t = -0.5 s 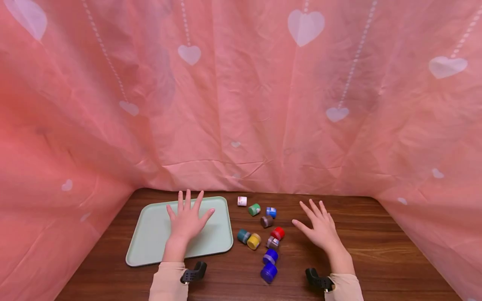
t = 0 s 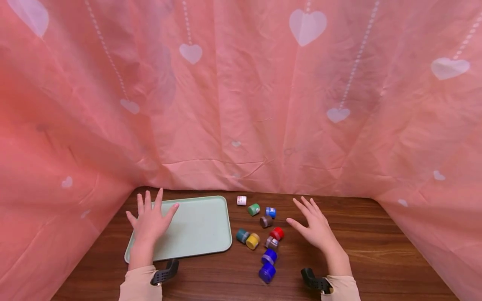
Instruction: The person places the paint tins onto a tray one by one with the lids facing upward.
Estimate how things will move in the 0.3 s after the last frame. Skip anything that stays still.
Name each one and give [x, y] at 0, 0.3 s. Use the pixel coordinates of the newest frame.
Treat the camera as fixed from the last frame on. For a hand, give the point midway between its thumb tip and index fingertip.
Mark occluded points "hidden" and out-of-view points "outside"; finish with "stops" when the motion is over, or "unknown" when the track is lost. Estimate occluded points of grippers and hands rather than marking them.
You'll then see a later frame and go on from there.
left hand: [174, 197] [161, 203]
right hand: [295, 210] [277, 213]

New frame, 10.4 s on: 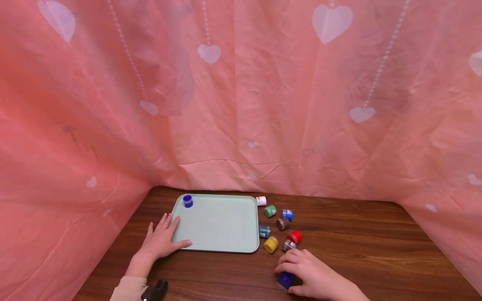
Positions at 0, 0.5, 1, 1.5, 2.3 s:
dark blue paint tin: [285, 279] [285, 281] [275, 276] [256, 267] [238, 247]
right hand: [286, 282] [286, 283] [275, 278] [258, 269] [240, 249]

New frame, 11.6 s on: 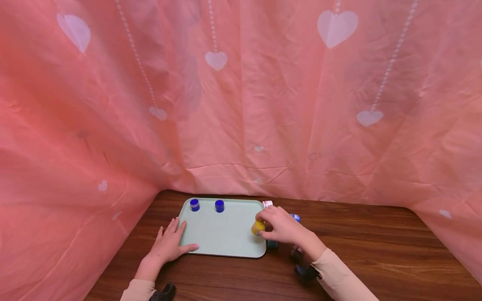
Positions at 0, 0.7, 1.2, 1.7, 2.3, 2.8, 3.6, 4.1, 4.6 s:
yellow paint tin: [258, 227] [247, 212] [244, 206] stops
right hand: [262, 228] [252, 213] [247, 208] [248, 206] [251, 206] [250, 205] [266, 217] [276, 232] [280, 241]

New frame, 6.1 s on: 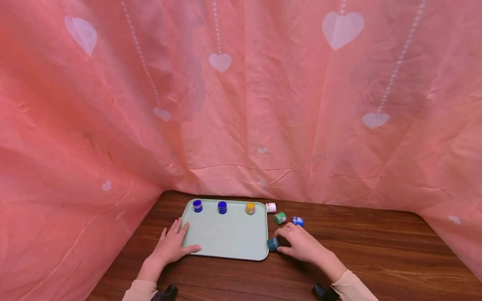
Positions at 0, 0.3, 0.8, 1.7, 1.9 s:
teal paint tin: [273, 244] [272, 243] [265, 237] [242, 231] hidden
right hand: [280, 244] [278, 242] [269, 237] [245, 231] unknown

